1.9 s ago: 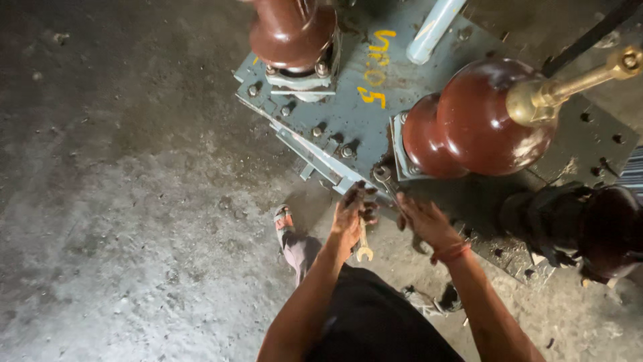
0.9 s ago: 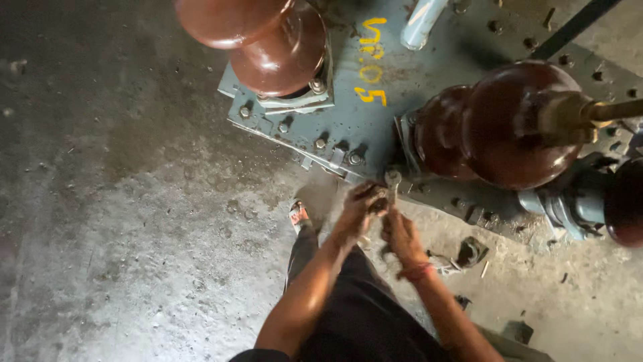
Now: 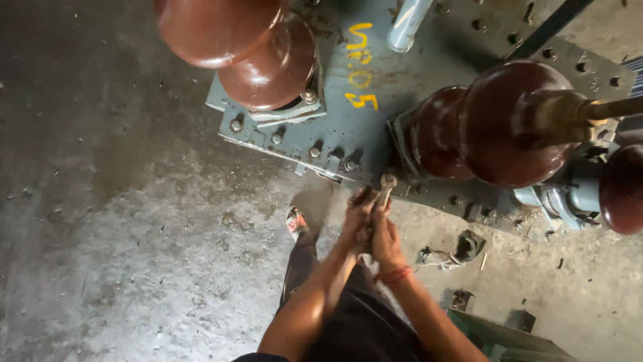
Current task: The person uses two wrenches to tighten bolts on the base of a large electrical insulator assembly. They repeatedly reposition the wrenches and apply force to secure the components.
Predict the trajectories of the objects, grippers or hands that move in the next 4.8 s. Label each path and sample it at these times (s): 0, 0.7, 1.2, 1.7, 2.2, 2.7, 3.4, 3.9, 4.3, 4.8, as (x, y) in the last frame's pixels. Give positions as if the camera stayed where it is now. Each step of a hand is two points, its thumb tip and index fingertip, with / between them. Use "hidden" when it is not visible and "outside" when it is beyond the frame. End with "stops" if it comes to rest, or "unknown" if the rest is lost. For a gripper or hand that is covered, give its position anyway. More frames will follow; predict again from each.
dark steel open-ended wrench: (377, 216) (384, 213) (378, 214) (401, 212) (419, 194) (416, 190) (412, 190) (371, 199) (416, 172) (412, 184)
shiny silver open-ended wrench: (362, 223) (363, 224) (364, 225) (360, 216) (344, 198) (384, 196) (378, 212) (369, 219) (344, 193) (363, 204)
left hand: (377, 198)/(379, 196) (375, 189)/(378, 186) (370, 193)/(382, 189) (367, 190)/(370, 188) (364, 179)/(363, 177) (376, 175)/(379, 175) (368, 170)/(371, 173) (359, 185)/(369, 166) (368, 167)/(368, 170) (371, 168)/(373, 172)
right hand: (383, 215)/(369, 225) (392, 211)/(379, 217) (385, 210)/(374, 218) (398, 202)/(392, 214) (414, 194)/(415, 195) (415, 192)/(409, 186) (414, 185)/(414, 201) (370, 187)/(364, 181) (416, 183)/(411, 173) (409, 185)/(403, 190)

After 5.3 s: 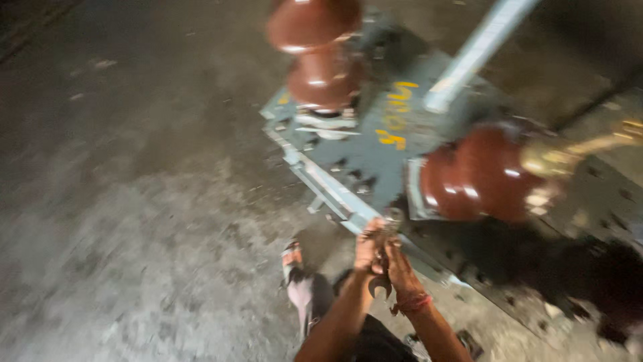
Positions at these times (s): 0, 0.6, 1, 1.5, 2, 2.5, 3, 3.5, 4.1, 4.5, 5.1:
dark steel open-ended wrench: (387, 252) (394, 249) (398, 251) (365, 247) (386, 249) (422, 244) (420, 247) (421, 244) stops
shiny silver open-ended wrench: (373, 248) (381, 249) (385, 250) (389, 252) (376, 252) (391, 248) (394, 248) (394, 252) (395, 250) (398, 249) (396, 254)
left hand: (379, 226)/(380, 223) (381, 220)/(375, 219) (376, 211)/(386, 209) (375, 223)/(380, 225) (381, 219)/(387, 222) (383, 208)/(387, 209) (387, 211)/(389, 213) (387, 210)/(395, 216) (382, 208)/(388, 207) (378, 206)/(390, 208) (385, 206)/(389, 208)
right hand: (390, 256)/(389, 241) (398, 245)/(390, 246) (391, 244)/(390, 240) (366, 233)/(355, 235) (398, 251)/(380, 251) (423, 245)/(420, 236) (421, 251)/(421, 237) (421, 238)/(428, 253) (421, 232)/(425, 239) (421, 232)/(425, 241) (423, 234)/(425, 234)

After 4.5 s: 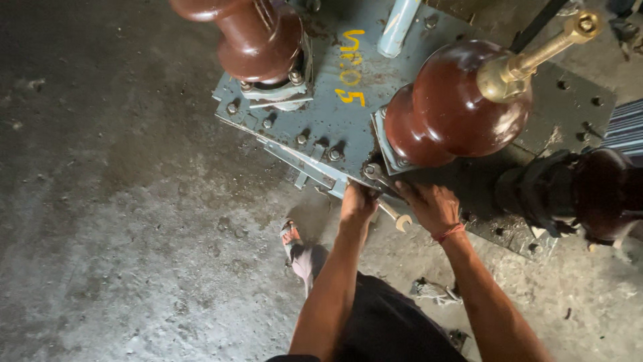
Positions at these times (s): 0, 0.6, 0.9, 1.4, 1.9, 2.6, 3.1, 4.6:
dark steel open-ended wrench: (402, 192) (403, 192) (405, 192) (400, 192) (463, 267) (421, 259) (390, 266) (342, 210)
shiny silver open-ended wrench: (384, 205) (382, 211) (380, 209) (366, 214) (401, 201) (321, 211) (341, 213) (334, 212)
left hand: (356, 168)/(367, 167) (362, 167)/(366, 168) (362, 166)/(367, 164) (355, 172)/(358, 180) (448, 197)/(456, 177) (331, 199)/(333, 200) (336, 179)/(337, 175) (348, 176)/(352, 177)
right hand: (400, 184)/(407, 192) (402, 186)/(405, 184) (401, 183)/(407, 190) (404, 189)/(411, 197) (470, 266)/(464, 278) (427, 257)/(424, 271) (394, 262)/(394, 279) (341, 213)/(332, 219)

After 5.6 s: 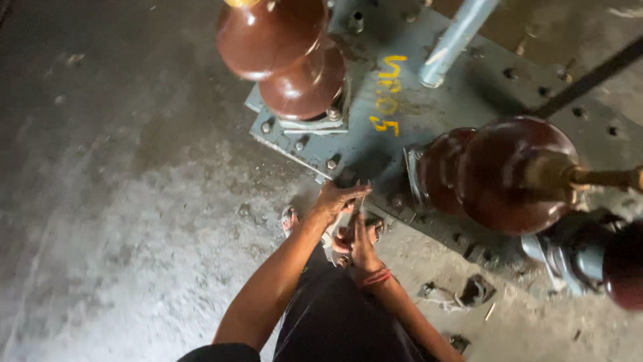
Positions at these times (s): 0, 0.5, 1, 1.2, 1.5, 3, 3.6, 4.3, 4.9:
dark steel open-ended wrench: (356, 217) (356, 221) (342, 221) (339, 211) (337, 209) (331, 204) (365, 234) (394, 238) (410, 228)
shiny silver open-ended wrench: (336, 219) (338, 218) (331, 213) (306, 217) (307, 212) (306, 211) (329, 218) (334, 217) (340, 217)
left hand: (366, 191)/(360, 184) (361, 196)/(360, 183) (359, 195)/(365, 200) (353, 201)/(357, 215) (351, 201)/(355, 212) (357, 197)/(352, 205) (360, 202)/(355, 209) (369, 205)/(361, 210) (370, 205)/(361, 210)
right hand: (362, 217)/(344, 237) (367, 223)/(347, 241) (352, 225)/(327, 234) (347, 217)/(325, 215) (345, 214)/(332, 201) (338, 205)/(319, 190) (370, 238)/(353, 256) (394, 243)/(388, 259) (405, 237)/(410, 239)

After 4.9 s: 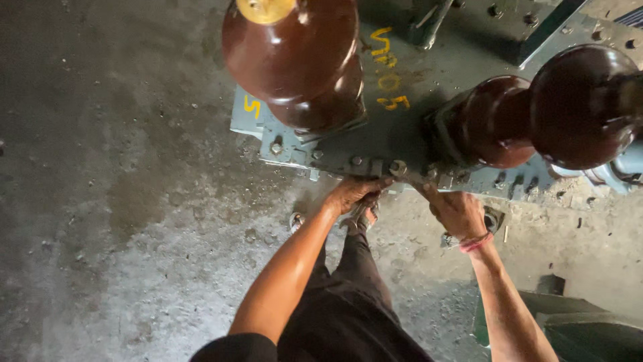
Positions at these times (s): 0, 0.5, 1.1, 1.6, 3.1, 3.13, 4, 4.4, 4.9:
dark steel open-ended wrench: (429, 190) (433, 181) (409, 198) (418, 176) (405, 173) (404, 178) (397, 181) (415, 171) (396, 183)
shiny silver open-ended wrench: (362, 206) (347, 195) (398, 207) (374, 206) (388, 194) (388, 195) (382, 195) (359, 190) (384, 192)
left hand: (387, 183)/(379, 191) (370, 180)/(372, 185) (387, 179)/(386, 174) (372, 177)/(375, 169) (364, 158)/(370, 157) (365, 160)/(369, 158) (367, 167)/(368, 158) (369, 154)/(371, 151) (367, 162)/(366, 153)
right hand: (428, 200)/(431, 200) (436, 183)/(443, 197) (410, 192)/(406, 212) (418, 172)/(429, 185) (408, 172)/(409, 186) (406, 176)/(403, 184) (401, 178)/(394, 192) (410, 170)/(412, 181) (396, 180)/(392, 192)

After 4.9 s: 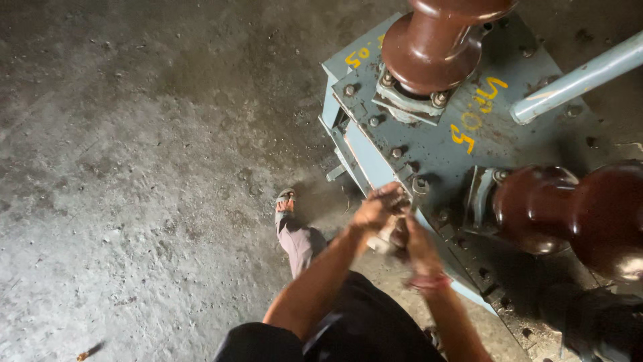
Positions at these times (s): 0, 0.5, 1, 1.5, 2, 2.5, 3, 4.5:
dark steel open-ended wrench: (406, 221) (393, 216) (408, 224) (431, 228) (398, 221) (388, 215) (417, 227) (389, 217)
shiny silver open-ended wrench: (388, 223) (389, 228) (378, 223) (375, 195) (381, 223) (373, 218) (365, 212) hidden
left hand: (397, 189)/(402, 183) (395, 203)/(404, 197) (389, 190)/(395, 184) (395, 189)/(393, 193) (395, 199)/(403, 199) (375, 236)/(397, 200) (391, 187)/(396, 190) (394, 208)/(403, 198)
right hand: (408, 217)/(395, 226) (402, 207)/(388, 208) (416, 218)/(399, 235) (431, 228)/(424, 244) (400, 216)/(383, 226) (397, 211)/(376, 208) (420, 221)/(407, 239) (393, 216)/(379, 223)

